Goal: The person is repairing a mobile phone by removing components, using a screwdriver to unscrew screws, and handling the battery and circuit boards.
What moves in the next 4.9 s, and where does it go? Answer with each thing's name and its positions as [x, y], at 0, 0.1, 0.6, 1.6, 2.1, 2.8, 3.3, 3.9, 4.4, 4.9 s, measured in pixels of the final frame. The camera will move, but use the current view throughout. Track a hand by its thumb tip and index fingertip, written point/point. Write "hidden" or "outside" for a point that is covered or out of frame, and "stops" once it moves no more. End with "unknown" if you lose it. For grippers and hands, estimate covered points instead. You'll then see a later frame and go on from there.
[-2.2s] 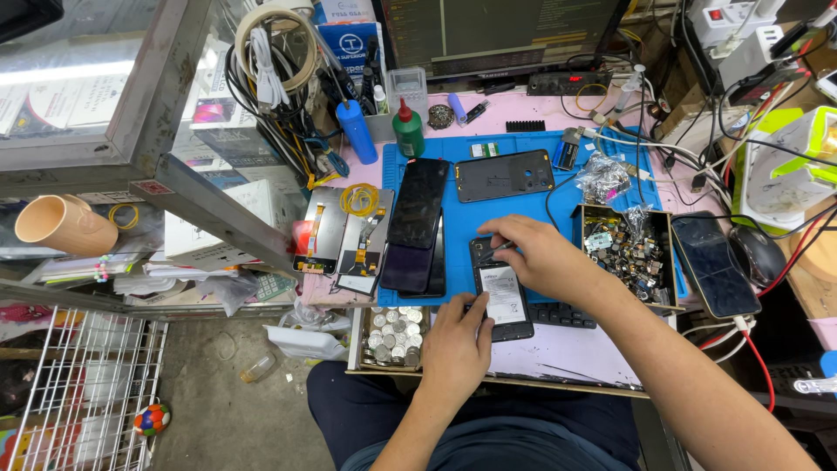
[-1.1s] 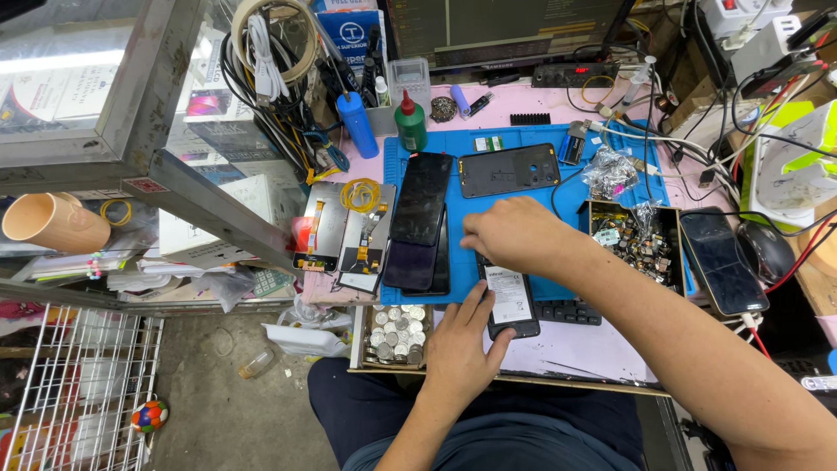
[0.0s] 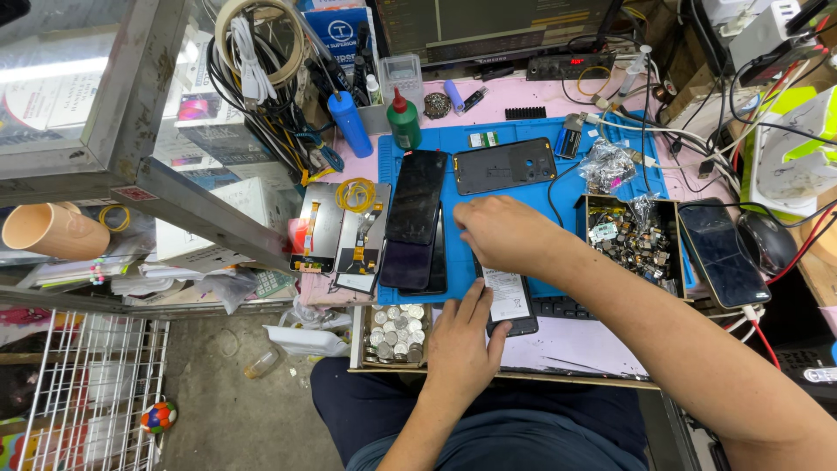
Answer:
precision screwdriver with red cap: hidden hidden hidden [552, 378] [560, 292] [570, 175] [538, 164] [544, 163] [529, 167] [530, 163]
left hand: [507, 330]/[487, 292] [507, 329]/[488, 294] [501, 321]/[490, 287] [532, 293]/[525, 257] [524, 293]/[518, 262] [520, 343]/[514, 287] [507, 329]/[496, 282] [481, 312]/[479, 271] [487, 318]/[487, 280] [480, 319]/[475, 281]
right hand: [464, 244]/[467, 234] [465, 254]/[470, 240] [537, 248]/[527, 215] [539, 379]/[532, 308] [539, 379]/[534, 309] [565, 185]/[558, 165] [535, 171]/[527, 153] [540, 170]/[533, 151] [525, 174]/[517, 159] [524, 170]/[517, 154]

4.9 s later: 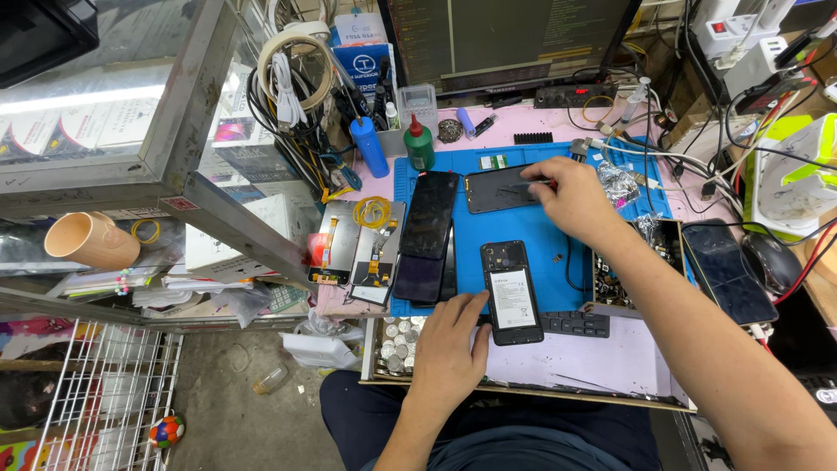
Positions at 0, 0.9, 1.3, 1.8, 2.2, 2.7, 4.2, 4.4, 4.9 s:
precision screwdriver with red cap: [538, 182] [659, 349] [650, 344] [600, 359] [589, 361] [586, 361] [538, 244] [533, 239] hidden
left hand: [488, 329]/[484, 292] [515, 182]/[506, 177] [499, 192]/[495, 201] [527, 349]/[531, 352] [523, 351]/[527, 353] [527, 350]/[527, 354] [518, 312]/[517, 295] stops
right hand: [532, 189]/[525, 174] [663, 362]/[660, 339] [656, 358]/[651, 335] [613, 372]/[603, 348] [611, 378]/[596, 352] [604, 378]/[590, 345] [522, 254]/[540, 242] [525, 251]/[516, 234] [518, 232]/[519, 226]

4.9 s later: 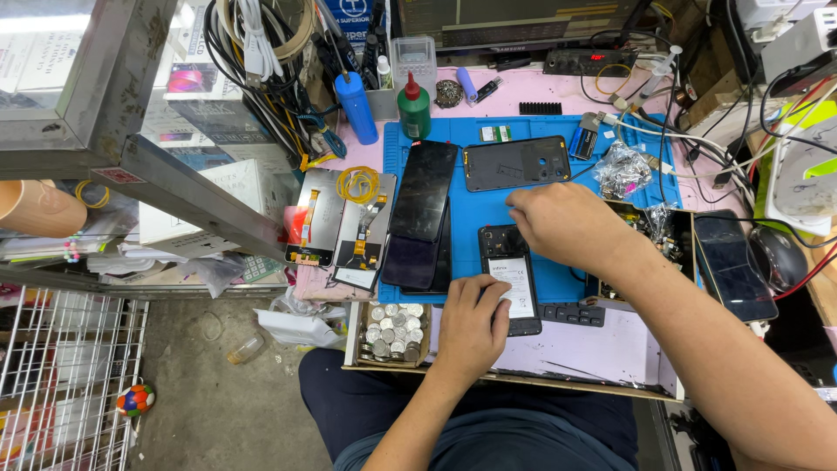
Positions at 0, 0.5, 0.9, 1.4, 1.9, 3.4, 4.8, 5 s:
precision screwdriver with red cap: hidden hidden hidden [537, 170] [536, 168] [529, 236] [515, 220] [515, 220]
right hand: [514, 217]/[514, 210] [520, 231]/[518, 210] [514, 222]/[512, 211] [538, 177]/[527, 165] [538, 173]/[526, 164] [533, 249]/[511, 218] [518, 215]/[502, 197] [517, 212]/[501, 196]

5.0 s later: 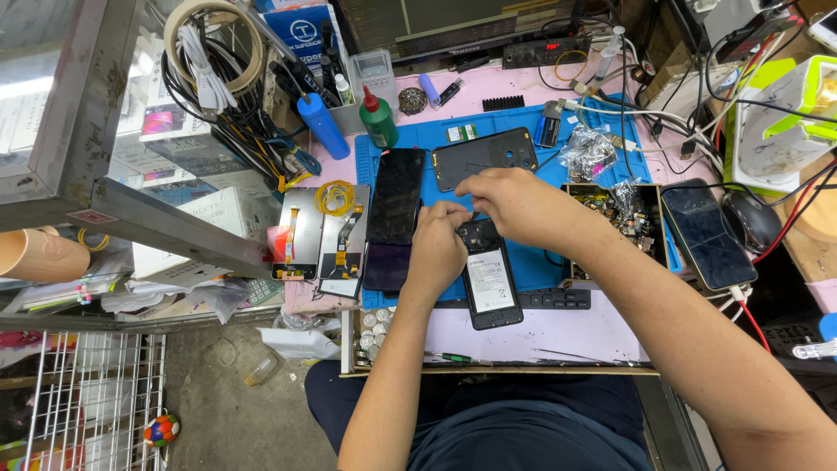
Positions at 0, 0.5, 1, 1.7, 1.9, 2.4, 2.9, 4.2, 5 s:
precision screwdriver with red cap: [476, 216] hidden hidden hidden hidden [508, 199] [549, 208] [518, 209] hidden
left hand: [450, 233]/[471, 216] [450, 235]/[472, 216] [443, 191]/[447, 182] [442, 186]/[443, 176] [441, 183]/[439, 176] [447, 173]/[441, 174] [480, 220]/[484, 220] [460, 249]/[475, 234] [442, 206]/[445, 191]
right hand: [477, 208]/[460, 194] [471, 202]/[482, 200] [469, 204]/[485, 191] [458, 198]/[457, 181] [481, 209]/[463, 186] [516, 197]/[509, 185] [553, 214]/[551, 194] [521, 209]/[510, 194] [490, 207]/[507, 194]

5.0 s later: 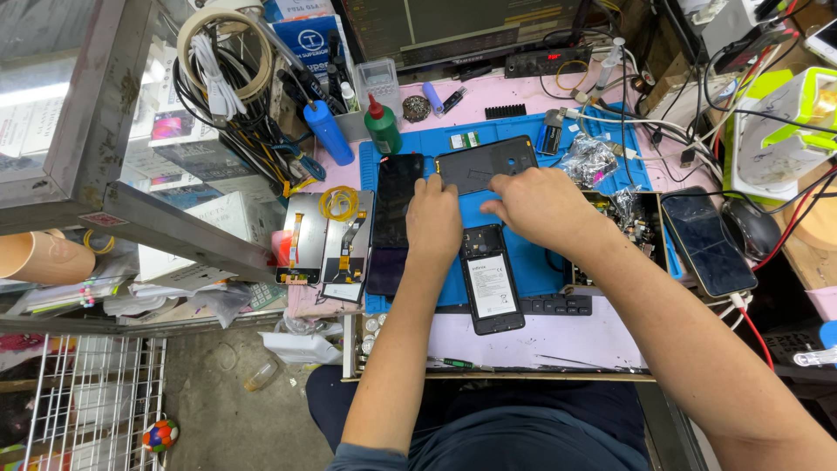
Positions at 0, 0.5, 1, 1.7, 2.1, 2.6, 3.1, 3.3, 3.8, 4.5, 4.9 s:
precision screwdriver with red cap: hidden hidden hidden [556, 230] [562, 240] [579, 259] [578, 264] [577, 259] [584, 262] stops
left hand: [447, 211]/[449, 196] [450, 203]/[452, 192] [454, 198]/[457, 189] [456, 184]/[452, 184] [449, 174]/[455, 168] [452, 203]/[452, 196] [450, 202]/[454, 193] [450, 199]/[454, 197] [446, 207]/[448, 189] [449, 197]/[445, 190] [452, 197]/[457, 187]
right hand: [493, 212]/[510, 200] [498, 217]/[478, 203] [499, 221]/[486, 201] [560, 227]/[560, 212] [569, 241]/[567, 226] [590, 262]/[588, 245] [589, 267]/[587, 248] [591, 265]/[589, 248] [598, 265]/[595, 248] stops

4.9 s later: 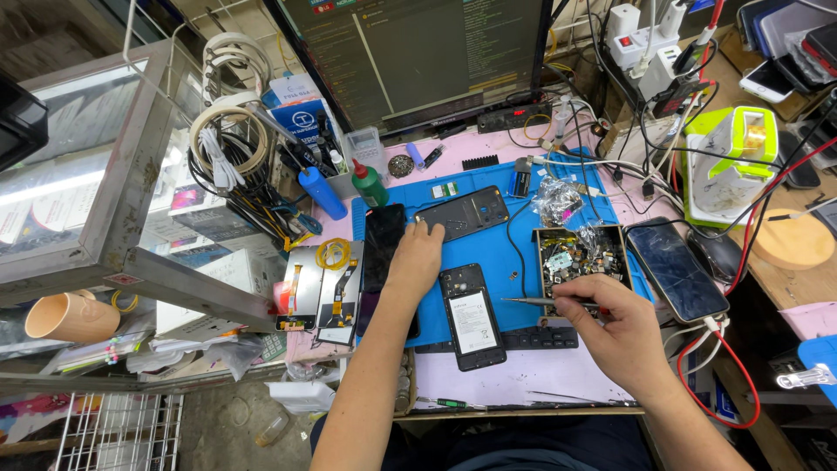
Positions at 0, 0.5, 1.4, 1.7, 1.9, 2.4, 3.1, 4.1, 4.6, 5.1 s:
precision screwdriver with red cap: [549, 302] [549, 305] [518, 322] [515, 323] [509, 322] [503, 328] [506, 303] [477, 249] [479, 250] [480, 271]
left hand: [433, 245]/[438, 235] [425, 243]/[436, 229] [471, 323]/[463, 309] [469, 322]/[461, 310] [463, 320]/[455, 310] [459, 322]/[452, 312] [473, 325]/[468, 312] [466, 331]/[466, 320] [466, 331]/[466, 319] [469, 294]/[457, 284]
right hand: [560, 304]/[558, 290] [561, 308]/[557, 292] [528, 326]/[525, 313] [522, 328]/[519, 312] [523, 329]/[521, 312] [517, 337]/[512, 324] [508, 308]/[517, 263] [474, 251]/[463, 218] [476, 253]/[464, 219] [488, 268]/[476, 230]

